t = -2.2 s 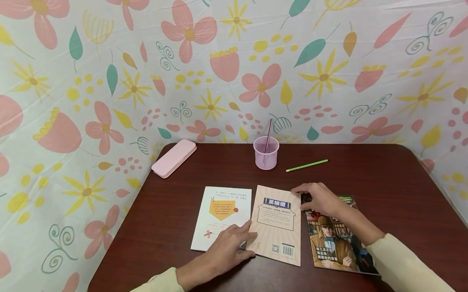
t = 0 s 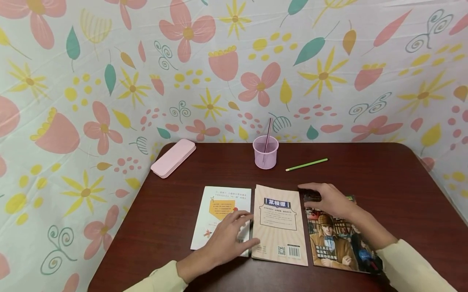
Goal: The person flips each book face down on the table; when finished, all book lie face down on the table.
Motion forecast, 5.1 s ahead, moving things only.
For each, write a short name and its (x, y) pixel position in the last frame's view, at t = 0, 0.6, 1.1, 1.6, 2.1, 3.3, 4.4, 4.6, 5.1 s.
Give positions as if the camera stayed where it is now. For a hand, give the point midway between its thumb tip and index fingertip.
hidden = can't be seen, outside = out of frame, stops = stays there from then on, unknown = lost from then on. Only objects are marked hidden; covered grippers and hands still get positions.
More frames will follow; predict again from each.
left hand: (265, 227) (271, 195) (298, 207) (318, 227) (326, 243) (328, 243) stops
right hand: (309, 195) (334, 194) (351, 195) (356, 197) (358, 198) stops

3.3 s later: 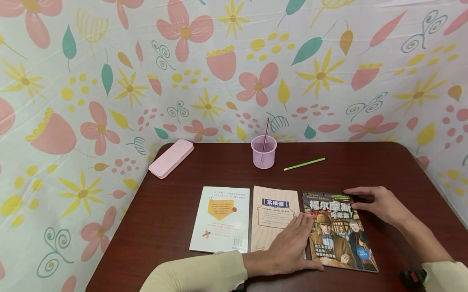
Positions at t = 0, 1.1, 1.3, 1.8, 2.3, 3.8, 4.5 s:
black detective book with illustrated cover: (337, 230) (340, 227) (340, 227) (341, 227) (342, 226) (339, 212) (346, 200)
left hand: (326, 241) (328, 240) (328, 240) (328, 240) (326, 240) (327, 230) (318, 230)
right hand: (355, 199) (354, 199) (354, 199) (355, 199) (355, 199) (375, 180) (381, 172)

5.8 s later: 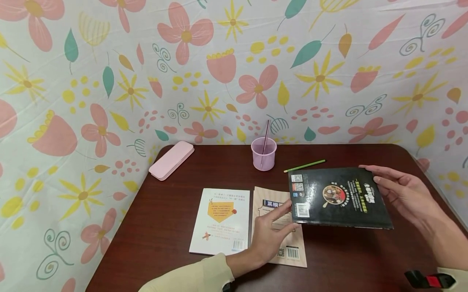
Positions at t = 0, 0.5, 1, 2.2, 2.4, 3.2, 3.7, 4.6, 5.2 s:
black detective book with illustrated cover: (338, 198) (337, 199) (337, 202) (334, 214) (334, 217) (334, 222) (335, 224) stops
left hand: (303, 213) (303, 211) (306, 215) (312, 230) (314, 234) (319, 244) (324, 252) (321, 251) (308, 221)
right hand: (376, 172) (374, 175) (371, 176) (358, 177) (355, 178) (347, 181) (340, 183) (345, 189) (366, 203)

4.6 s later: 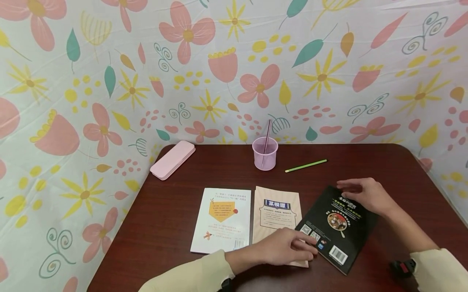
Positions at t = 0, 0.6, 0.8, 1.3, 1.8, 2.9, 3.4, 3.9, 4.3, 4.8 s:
left hand: (323, 251) (309, 220) (309, 222) (312, 224) (315, 228) (323, 247) (324, 251) (324, 251) (316, 243) (278, 223)
right hand: (346, 189) (368, 203) (372, 208) (373, 211) (373, 210) (367, 202) (361, 199) (359, 199) (348, 199) (327, 214)

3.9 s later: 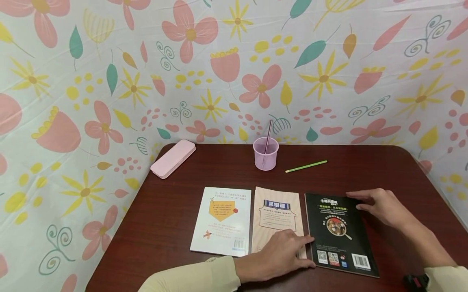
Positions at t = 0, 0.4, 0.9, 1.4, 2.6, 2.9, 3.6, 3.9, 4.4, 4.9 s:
left hand: (323, 252) (315, 244) (277, 223) (250, 219) (242, 220) (243, 220) (243, 218) (241, 218) stops
right hand: (359, 200) (348, 201) (327, 215) (326, 225) (325, 225) (323, 224) (323, 223) (325, 222) (331, 223) (331, 224)

